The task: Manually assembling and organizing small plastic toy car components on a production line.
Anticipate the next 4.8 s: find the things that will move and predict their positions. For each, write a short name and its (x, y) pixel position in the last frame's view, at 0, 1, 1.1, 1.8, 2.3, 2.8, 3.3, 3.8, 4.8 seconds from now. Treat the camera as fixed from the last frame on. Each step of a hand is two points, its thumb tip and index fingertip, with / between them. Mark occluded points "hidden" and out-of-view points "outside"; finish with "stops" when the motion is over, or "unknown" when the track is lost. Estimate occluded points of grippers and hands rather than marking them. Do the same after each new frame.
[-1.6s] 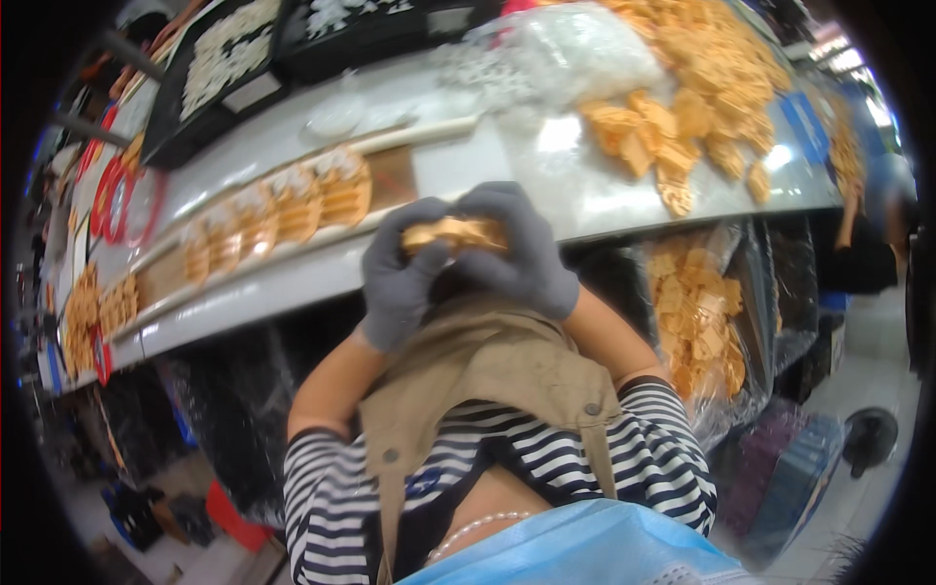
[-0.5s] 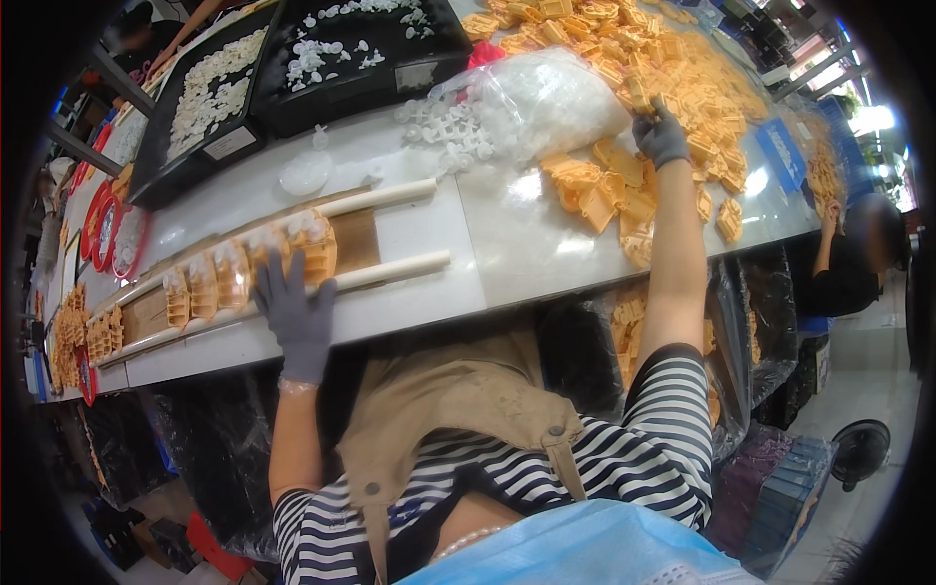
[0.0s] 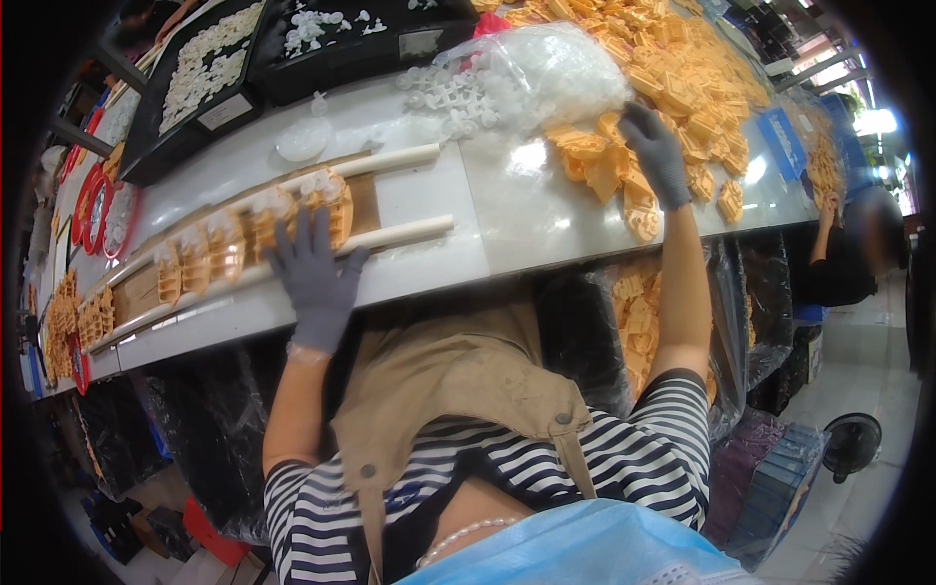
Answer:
orange toy chassis with white gears: (325, 205) (354, 201) (354, 201) (390, 195) (398, 266) (396, 291) (361, 274) (379, 301) (433, 239)
orange plastic toy cover shell: (617, 129) (400, 192) (395, 188) (403, 180) (422, 241) (429, 262) (403, 238) (419, 259) (437, 226)
left hand: (361, 247)/(322, 208) (350, 172)/(361, 161) (348, 164)/(364, 165) (400, 183)/(368, 148) (424, 258)/(410, 203) (449, 283)/(424, 226) (378, 258)/(370, 189) (387, 270)/(397, 226) (431, 254)/(412, 202)
right hand: (624, 121)/(634, 103) (404, 149)/(396, 137) (390, 150)/(387, 141) (400, 158)/(418, 129) (434, 233)/(440, 186) (455, 201)/(450, 221) (435, 260)/(439, 195) (458, 256)/(456, 219) (453, 248)/(468, 205)

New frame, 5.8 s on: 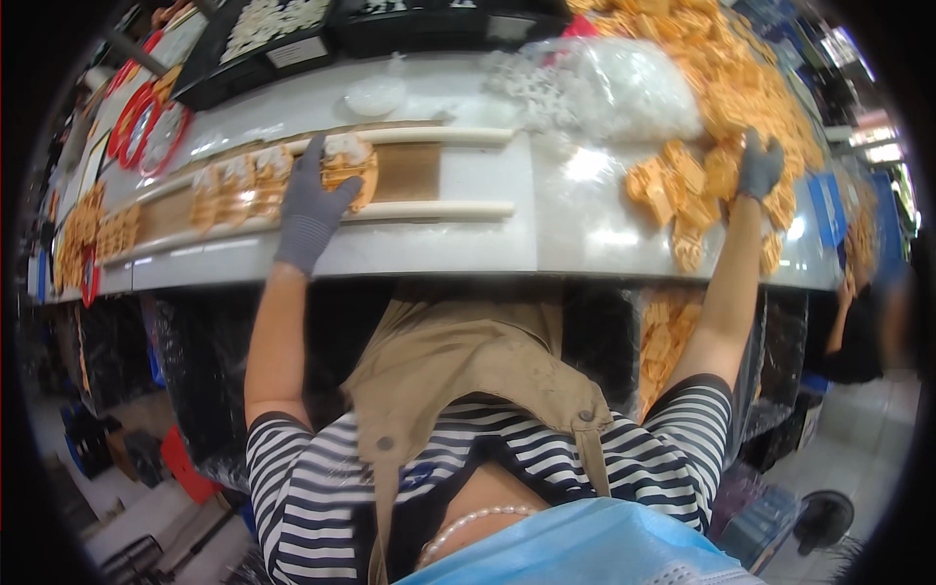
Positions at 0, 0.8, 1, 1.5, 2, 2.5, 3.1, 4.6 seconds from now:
orange toy chassis with white gears: (348, 171) (433, 187) (438, 190) (438, 200) (441, 203) (448, 209) (485, 254) (467, 231)
orange plastic toy cover shell: hidden (688, 174) (696, 150) (508, 184) (450, 202) (450, 207) (482, 251) (464, 225)
left hand: (356, 177)/(322, 135) (418, 189)/(436, 163) (427, 196)/(442, 159) (368, 174)/(446, 156) (413, 192)/(437, 163) (436, 199)/(436, 167) (498, 271)/(489, 218) (429, 241)/(428, 170)
right hand: (748, 129)/(760, 133) (698, 194)/(705, 178) (715, 179)/(721, 170) (516, 229)/(499, 230) (476, 240)/(470, 232) (500, 221)/(500, 221) (507, 192)/(509, 215) (474, 259)/(499, 204)

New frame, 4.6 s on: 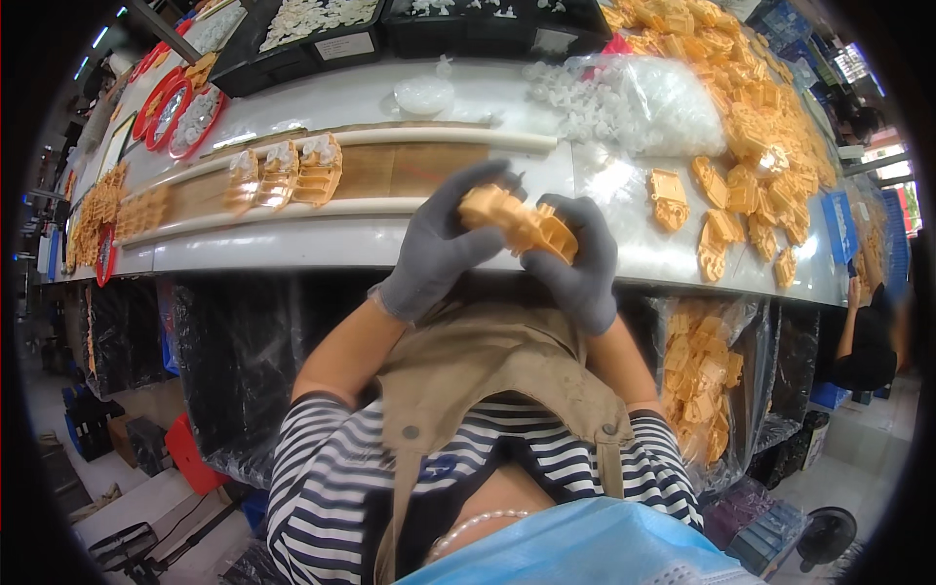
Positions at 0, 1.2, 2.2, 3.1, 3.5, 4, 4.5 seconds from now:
orange toy chassis with white gears: (518, 227) (656, 139) hidden hidden hidden hidden hidden
orange toy chassis with white gears: (317, 171) (317, 171) (344, 156) (416, 167) (469, 202) (529, 233) (525, 232)
orange plastic toy cover shell: (518, 219) (657, 133) hidden hidden hidden hidden hidden
orange plastic toy cover shell: (668, 200) (668, 200) (668, 200) (672, 194) (635, 188) (541, 227) (531, 227)
left hand: (489, 231)/(486, 165) (475, 187)/(450, 137) (363, 163)/(329, 140) (416, 160)/(422, 138) (481, 200)/(494, 171) (490, 178)/(544, 190) (524, 202)/(528, 190)
right hand: (524, 253)/(547, 204) (681, 175)/(684, 154) (790, 179)/(789, 173) (657, 215)/(675, 185) (654, 206)/(658, 193) (573, 211)/(568, 198) (561, 215)/(571, 200)

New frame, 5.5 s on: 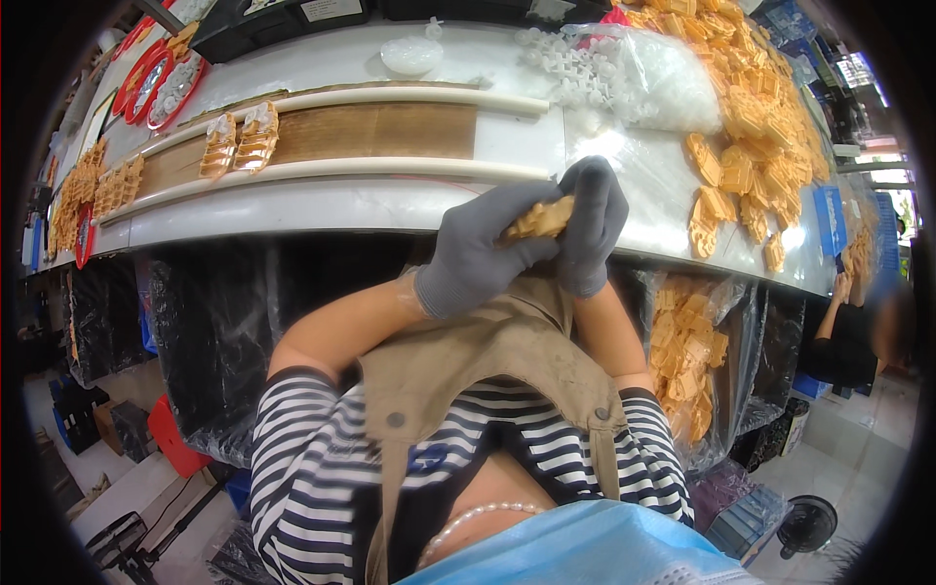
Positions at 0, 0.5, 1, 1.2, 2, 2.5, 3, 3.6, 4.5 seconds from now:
orange toy chassis with white gears: (540, 222) (530, 219) (554, 240) (562, 230) hidden hidden hidden hidden hidden
orange toy chassis with white gears: (256, 137) (256, 137) (256, 137) (256, 137) (256, 137) (279, 136) (437, 126) (469, 124) (457, 133)
orange toy chassis with white gears: (218, 146) (218, 146) (218, 146) (218, 146) (221, 153) (246, 134) (390, 121) (408, 128) (401, 117)
orange plastic toy cover shell: (540, 218) (524, 213) (539, 237) (540, 227) hidden hidden hidden hidden hidden
orange plastic toy cover shell: (714, 202) (714, 202) (714, 202) (714, 202) (714, 202) (714, 202) (717, 209) (685, 163) (499, 141)
left hand: (545, 246)/(548, 188) (519, 218)/(525, 157) (543, 244)/(551, 214) (544, 227)/(551, 197) (253, 157)/(230, 143) (271, 137)/(230, 123) (413, 143)/(369, 101) (504, 196)/(497, 137) (449, 170)/(442, 130)
right hand: (591, 167)/(568, 188) (536, 245)/(565, 196) (545, 255)/(584, 228) (552, 251)/(586, 208) (761, 111)/(757, 112) (728, 168)/(728, 162) (709, 197)/(725, 198) (704, 173)/(685, 167) (533, 160)/(534, 163)

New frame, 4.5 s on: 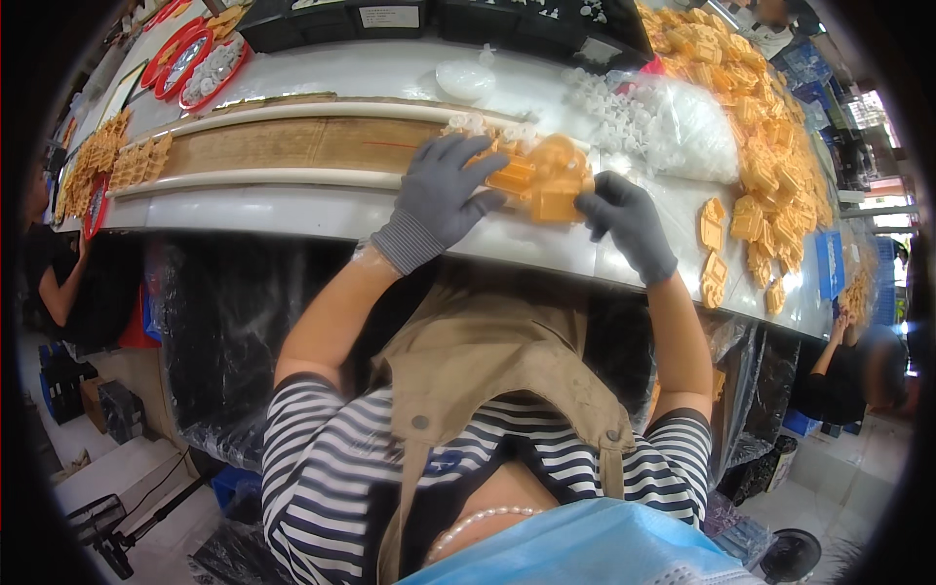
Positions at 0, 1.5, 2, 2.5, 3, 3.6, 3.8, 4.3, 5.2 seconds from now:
orange toy chassis with white gears: (512, 164) (575, 246) (579, 256) (594, 258) (566, 232) (586, 250) (585, 255) (605, 217) hidden
orange toy chassis with white gears: (462, 140) (455, 145) (455, 145) (455, 145) (455, 145) (455, 145) (455, 145) (455, 145) (486, 143)
orange plastic toy cover shell: (557, 180) (584, 239) (583, 252) (594, 255) (567, 227) (587, 245) (586, 251) (607, 212) hidden
left hand: (501, 198)/(499, 159) (582, 250)/(577, 198) (590, 278)/(596, 229) (603, 230)/(593, 195) (569, 235)/(566, 146) (571, 267)/(587, 222) (574, 269)/(589, 232) (577, 238)/(572, 171) (487, 152)/(472, 114)
right hand: (577, 199)/(576, 201) (613, 206)/(613, 197) (630, 209)/(607, 228) (651, 169)/(623, 162) (675, 172)/(650, 157) (588, 264)/(611, 226) (588, 267)/(608, 235) (623, 230)/(644, 192) (701, 207)/(722, 210)

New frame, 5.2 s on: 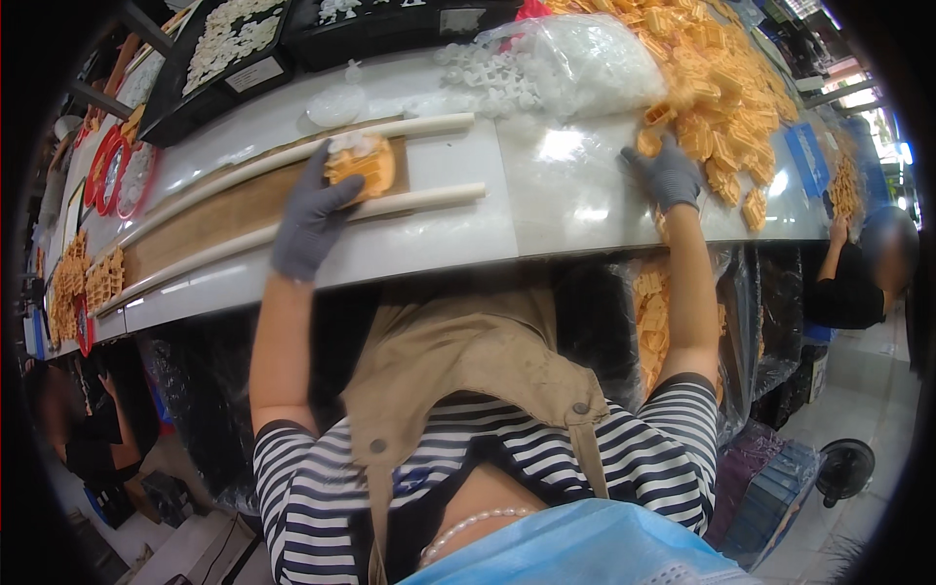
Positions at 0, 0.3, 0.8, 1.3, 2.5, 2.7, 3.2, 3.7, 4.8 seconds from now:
orange toy chassis with white gears: (360, 165) (411, 189) (451, 211) (458, 220) (428, 218) (455, 232) (454, 265) (476, 234) hidden
orange plastic toy cover shell: (649, 142) (611, 151) (463, 208) (466, 213) (431, 211) (457, 225) (456, 257) (476, 227) hidden
left hand: (356, 177)/(344, 140) (402, 197)/(413, 150) (397, 177)/(442, 171) (446, 194)/(445, 169) (398, 229)/(386, 164) (404, 242)/(404, 173) (449, 277)/(449, 234) (457, 271)/(450, 189) (367, 214)/(358, 190)
right hand: (635, 141)/(663, 136) (613, 132)/(618, 131) (483, 177)/(479, 164) (483, 186)/(488, 174) (508, 267)/(506, 157) (463, 269)/(487, 195) (455, 283)/(466, 231) (479, 265)/(510, 193) (724, 77)/(727, 65)

